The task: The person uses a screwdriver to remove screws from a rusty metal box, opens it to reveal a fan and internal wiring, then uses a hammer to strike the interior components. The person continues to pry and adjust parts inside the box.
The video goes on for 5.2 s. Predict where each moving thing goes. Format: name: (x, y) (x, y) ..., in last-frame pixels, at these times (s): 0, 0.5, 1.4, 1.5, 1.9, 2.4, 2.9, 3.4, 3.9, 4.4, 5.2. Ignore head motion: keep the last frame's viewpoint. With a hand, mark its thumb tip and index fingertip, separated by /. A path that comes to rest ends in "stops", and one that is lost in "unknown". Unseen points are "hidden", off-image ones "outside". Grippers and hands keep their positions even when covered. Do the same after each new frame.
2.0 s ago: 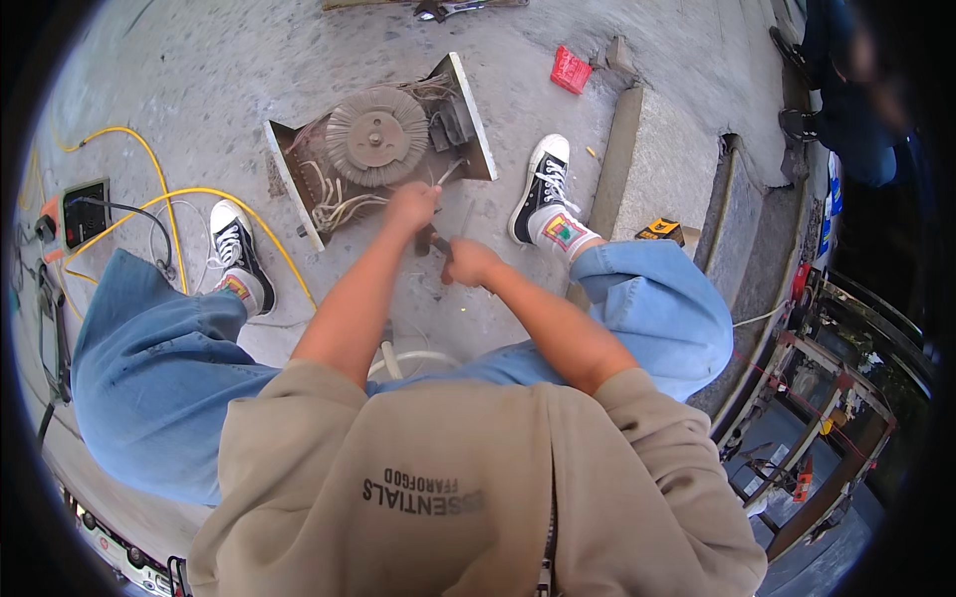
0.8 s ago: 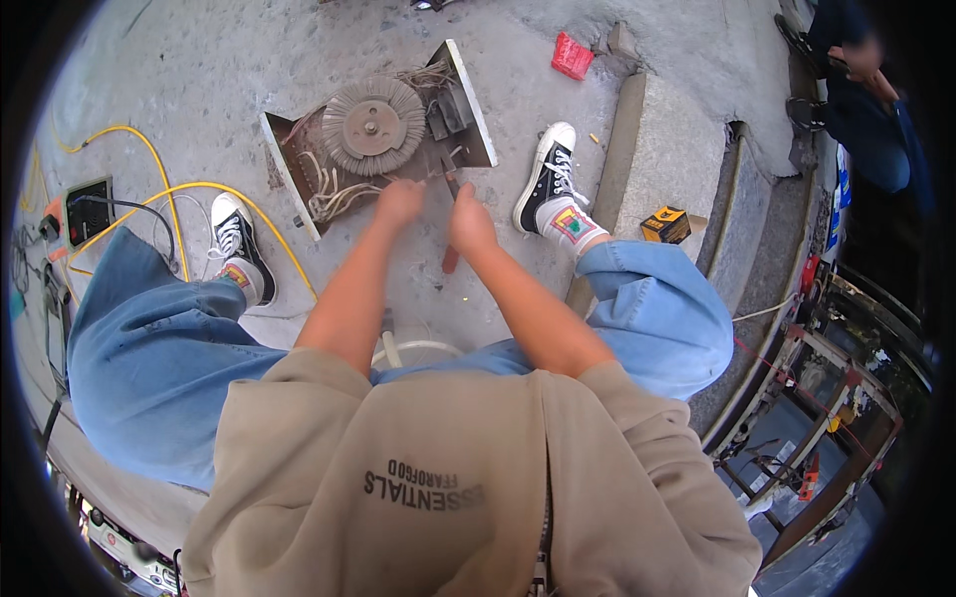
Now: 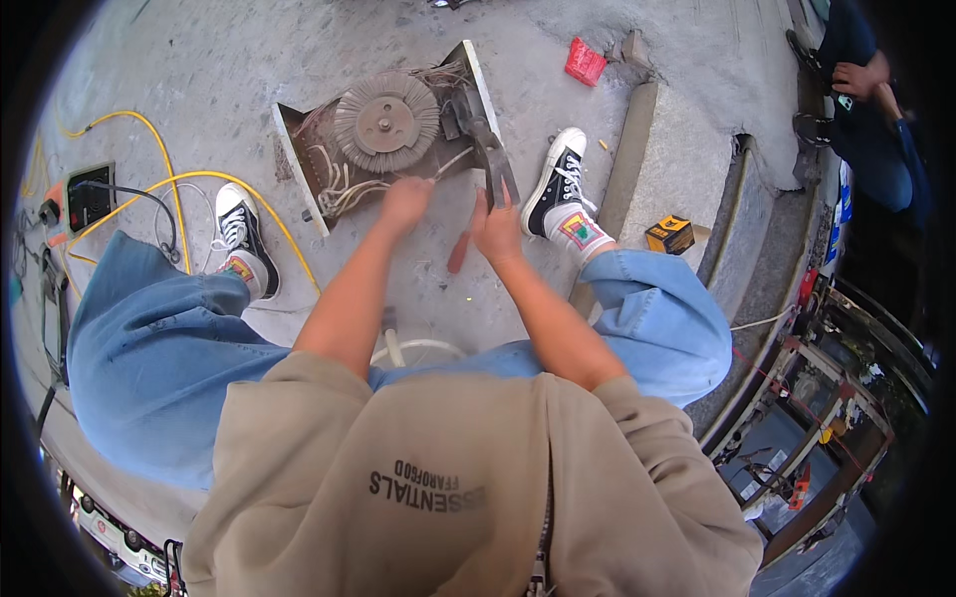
claw hammer: (494, 170) (486, 173) (379, 219) (384, 214) (378, 219) (373, 224) (380, 219) (377, 222) (383, 219) (384, 217) (412, 270)
rusty metal box with round coil: (390, 136) (390, 136) (399, 135) (397, 134) (397, 132) (405, 125) (404, 126) (398, 131) (396, 130) (397, 131) (410, 128)
left hand: (430, 180)/(425, 196) (434, 185)/(430, 197) (329, 213)/(337, 225) (335, 213)/(340, 223) (338, 212)/(344, 216) (322, 195)/(333, 201) (320, 195)/(326, 198) (310, 185)/(317, 217) (310, 188)/(319, 220) (313, 189)/(324, 212) (331, 177)/(346, 189)
right hand: (479, 201)/(492, 191) (474, 195)/(488, 182) (378, 240)/(389, 225) (385, 235)/(395, 218) (379, 241)/(387, 223) (373, 243)/(383, 228) (376, 241)/(386, 226) (369, 240)/(379, 229) (369, 239)/(378, 232) (376, 240)/(385, 233) (429, 285)/(429, 275)

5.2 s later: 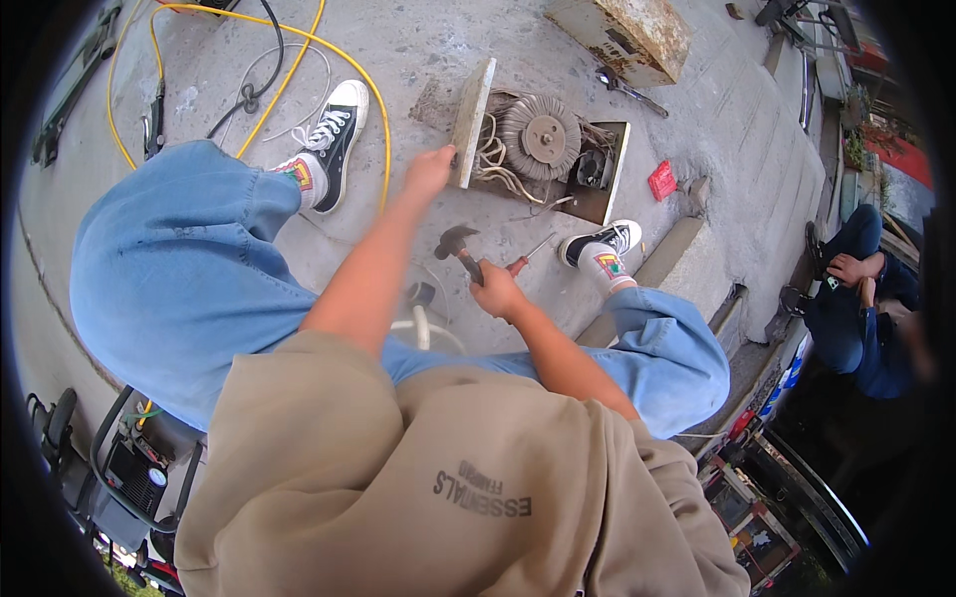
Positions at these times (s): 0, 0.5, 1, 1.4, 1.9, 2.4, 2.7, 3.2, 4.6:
claw hammer: (469, 263) (459, 242) (454, 244) (458, 240) (500, 235) stops
rusty metal box with round coil: (541, 151) (542, 151) (530, 150) (521, 146) (527, 145) (524, 143) (521, 143) (503, 143) (512, 145)
thick white wire: (511, 181) (511, 181) (511, 181) (511, 181) (497, 169) (483, 159) (484, 160) (538, 184) (496, 178)
left hand: (449, 145)/(448, 162) (457, 148)/(449, 169) (435, 151)/(431, 160) (422, 143)/(420, 165) (453, 88)/(426, 105) (469, 96)/(435, 100) (467, 100)/(440, 97) (447, 96)/(414, 98) (453, 102)/(430, 100)
right hand: (475, 283)/(478, 275) (474, 263)/(476, 247) (466, 269)/(467, 251) (470, 259)/(469, 244) (471, 186)/(487, 173) (442, 188)/(452, 185) (443, 183)/(456, 195) (517, 239)/(528, 248) (451, 195)/(457, 203)

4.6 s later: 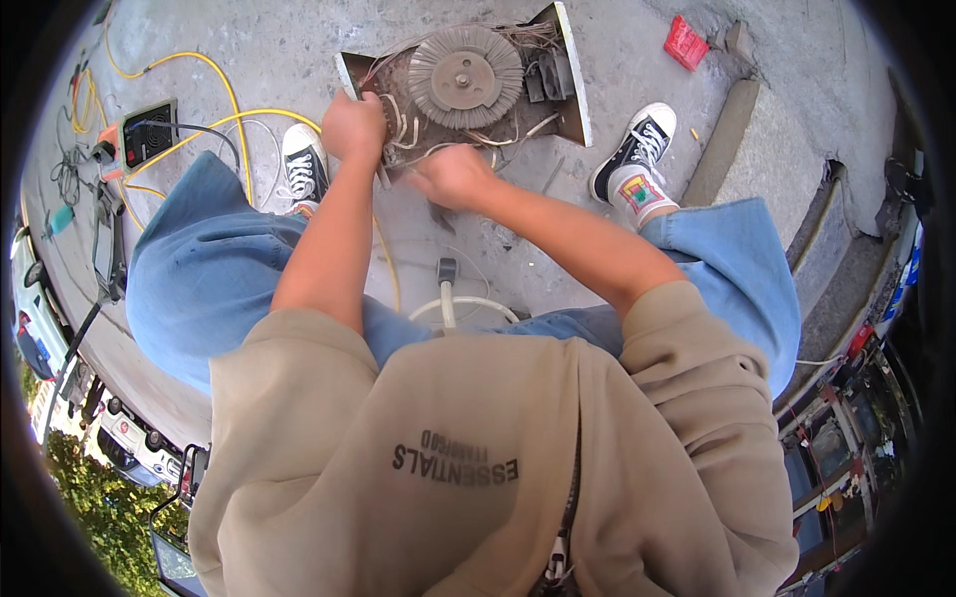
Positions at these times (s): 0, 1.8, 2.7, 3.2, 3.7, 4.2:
thick white wire: (442, 146) (457, 148) stops
right hand: (411, 182)/(429, 181) (424, 186)/(430, 184) (417, 199)/(429, 186) (418, 188)/(425, 178) (444, 191)/(461, 190) (421, 187)/(416, 170)

